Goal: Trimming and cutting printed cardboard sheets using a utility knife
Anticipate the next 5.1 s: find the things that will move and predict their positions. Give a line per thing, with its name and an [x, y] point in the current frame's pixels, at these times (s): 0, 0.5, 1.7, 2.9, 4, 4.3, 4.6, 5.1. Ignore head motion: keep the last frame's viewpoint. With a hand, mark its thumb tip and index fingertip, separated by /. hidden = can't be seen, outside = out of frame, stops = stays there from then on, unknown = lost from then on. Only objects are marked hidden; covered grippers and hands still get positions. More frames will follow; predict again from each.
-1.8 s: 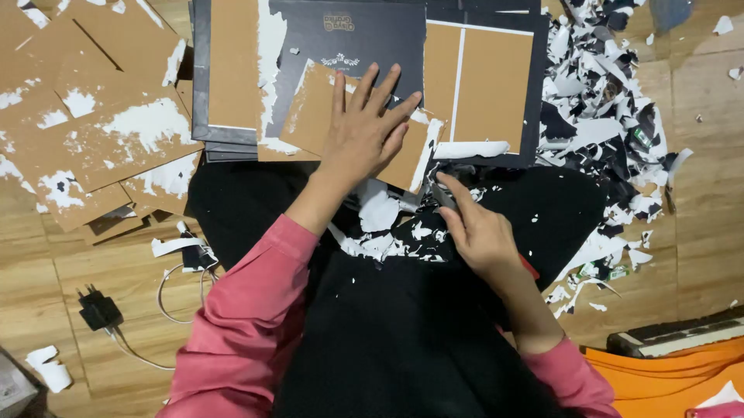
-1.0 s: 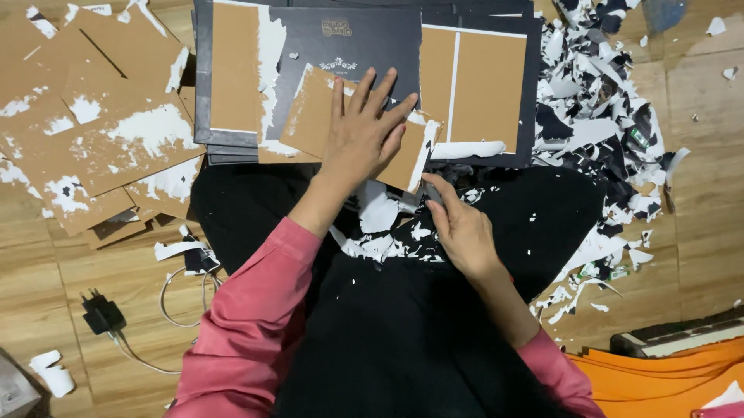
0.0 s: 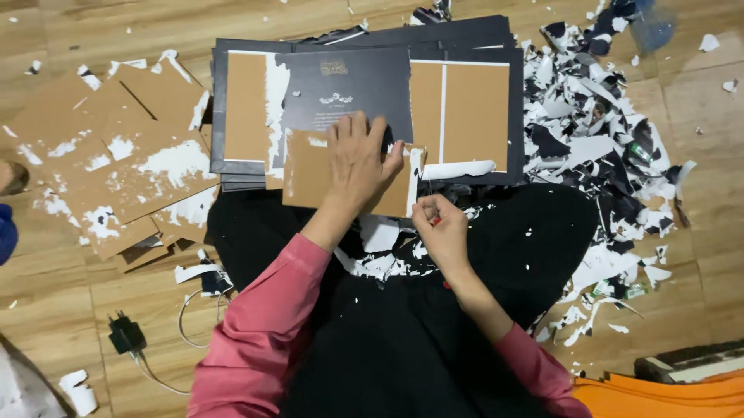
small brown cardboard panel with paper residue: [352, 173] [336, 222] [325, 230] [360, 247] [353, 264] [381, 207] [371, 174] [371, 158]
red utility knife: [439, 238] [449, 244] [437, 251] [462, 234] [425, 226] [463, 228] [453, 245] [470, 225]
left hand: [402, 147]/[380, 132] [387, 176]/[364, 185] [362, 182]/[344, 201] [384, 197]/[375, 230] [401, 217]/[407, 243] [352, 191]/[357, 214] [369, 136]/[381, 126] [399, 136]/[403, 119]
right hand: [414, 206]/[415, 208] [416, 228]/[426, 241] [410, 250]/[414, 250] [447, 200]/[442, 196] [393, 212]/[393, 201] [453, 191]/[457, 195] [460, 197]/[448, 189] [450, 213]/[449, 181]

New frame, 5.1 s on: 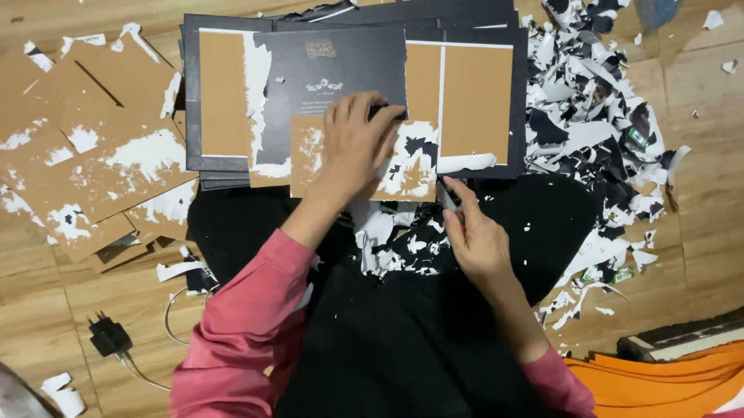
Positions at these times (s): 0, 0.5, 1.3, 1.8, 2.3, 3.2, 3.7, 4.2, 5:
small brown cardboard panel with paper residue: [365, 158] [362, 154] [348, 170] stops
red utility knife: [474, 236] [468, 224] [457, 121] [370, 155] stops
left hand: [394, 130]/[399, 112] [401, 132]/[402, 124] [260, 74]/[251, 30] [184, 8]/outside [171, 111]/[121, 20] [291, 206]/[271, 148] [280, 201]/[255, 143] [276, 198]/[249, 147] [77, 209]/[190, 104]
right hand: [449, 215]/[448, 180] [437, 196]/[433, 167] [395, 98]/[382, 54] unknown

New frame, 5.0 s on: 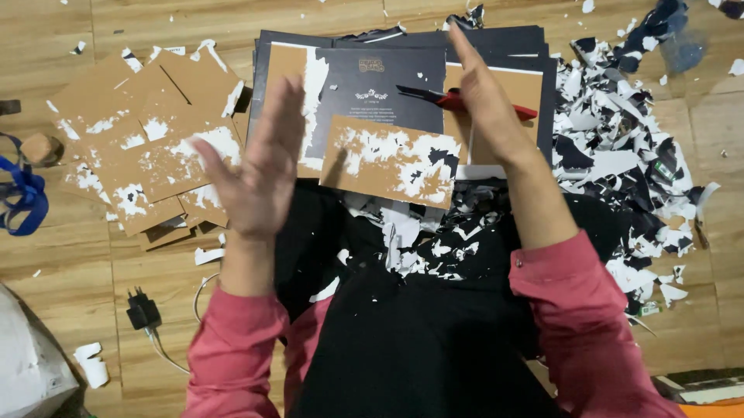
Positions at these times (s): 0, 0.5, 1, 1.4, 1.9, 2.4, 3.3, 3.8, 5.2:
red utility knife: [463, 102] [463, 102] [463, 102] [504, 122] [497, 217] [528, 194] [531, 126] stops
left hand: [195, 149]/[285, 83] [122, 76]/[296, 94] [357, 175]/[376, 139] [430, 178]/[410, 125] [425, 178]/[416, 131] [446, 166]/[447, 163] [431, 158]/[439, 144] [393, 157]/[390, 119] [411, 185]/[431, 141]
right hand: [471, 75]/[453, 25] outside/[358, 60] [445, 94]/[450, 50] [509, 129]/[503, 94] [492, 226]/[499, 189] [520, 202]/[531, 168] [424, 90]/[442, 27] [454, 160]/[473, 116] [454, 194]/[448, 150]

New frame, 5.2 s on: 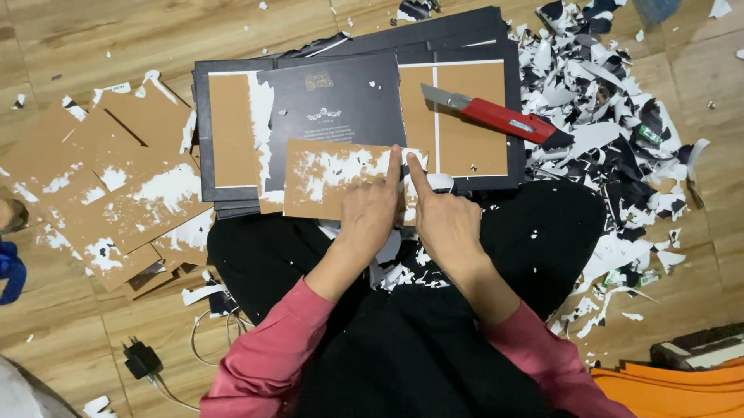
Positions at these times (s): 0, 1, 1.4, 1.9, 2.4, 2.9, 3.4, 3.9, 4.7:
red utility knife: [498, 116] [498, 116] [498, 116] [498, 116] [498, 116] [498, 116] [506, 122] [505, 189] [453, 239]
left hand: [381, 196]/[393, 148] [390, 192]/[390, 150] [390, 192]/[391, 149] [389, 191]/[390, 151] [389, 193]/[390, 149] [391, 197]/[392, 152] [432, 212]/[428, 165] [416, 180]/[426, 166] [435, 213]/[427, 213]
right hand: [425, 202]/[412, 156] [414, 214]/[402, 181] [425, 217]/[409, 176] [438, 212]/[426, 174] [438, 195]/[426, 156] [462, 139]/[459, 97] [472, 112]/[476, 84] [498, 187]/[498, 160] [437, 219]/[431, 211]

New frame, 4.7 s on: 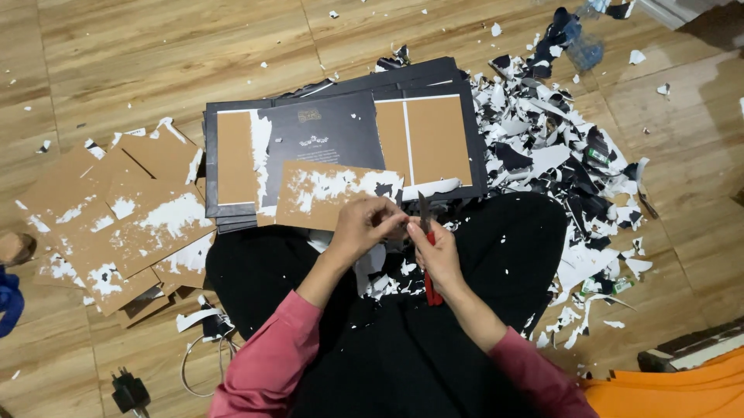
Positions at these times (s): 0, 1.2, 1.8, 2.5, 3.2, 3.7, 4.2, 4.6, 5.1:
small brown cardboard panel with paper residue: [339, 199] [323, 223] [321, 215] [321, 213] [327, 221] [338, 219] [347, 222] [358, 231] [352, 230]
red utility knife: [429, 250] [417, 256] [441, 252] [427, 273] [437, 256] [425, 264] [430, 266] [446, 252] [443, 271]
left hand: [405, 217]/[399, 218] [330, 237]/[326, 223] [332, 220]/[327, 221] [333, 222]/[324, 219] [349, 234]/[336, 225] [364, 241]/[357, 233] [370, 244]/[364, 235] [382, 253]/[373, 242] [376, 251]/[369, 240]
right hand: [410, 227]/[405, 222] [404, 237]/[395, 231] [411, 239]/[417, 204] [398, 261]/[388, 235] [403, 244]/[390, 216] [399, 248]/[390, 218] [402, 243]/[392, 215] [433, 224]/[421, 197] [410, 249]/[398, 221]

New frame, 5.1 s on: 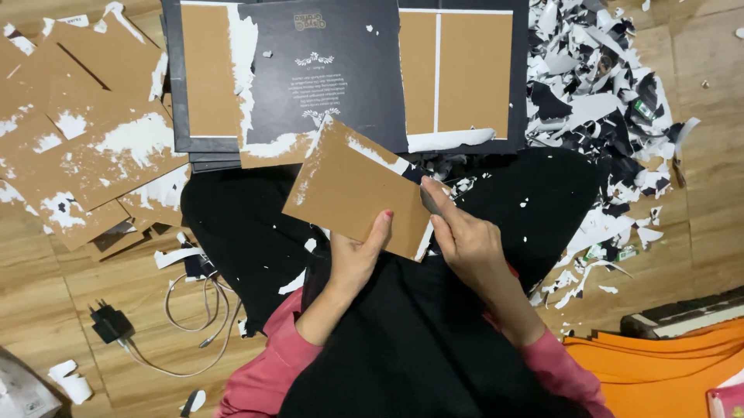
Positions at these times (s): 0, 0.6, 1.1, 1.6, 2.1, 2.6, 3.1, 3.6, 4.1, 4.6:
small brown cardboard panel with paper residue: [364, 188] [371, 193] [358, 211] [373, 237] [375, 243] [374, 225] [355, 170] [353, 113] stops
red utility knife: [465, 244] [476, 234] [482, 256] [491, 291] [490, 308] [537, 269] [459, 244] [454, 222] [433, 218] [429, 219]
left hand: [388, 213]/[380, 198] [399, 219]/[388, 205] [388, 234]/[380, 225] [401, 264]/[391, 251] [399, 266]/[392, 254] [394, 252]/[386, 237] [383, 194]/[375, 184] [344, 110]/[292, 28] [349, 97]/[347, 51] [348, 96]/[346, 51]
right hand: [430, 216]/[419, 179] [464, 198]/[454, 162] [440, 240]/[429, 203] [462, 253]/[449, 220] [450, 281]/[438, 244] [526, 237]/[527, 201] [437, 226]/[432, 194] [424, 206]/[420, 169] [395, 196]/[384, 167] [393, 197]/[383, 166]

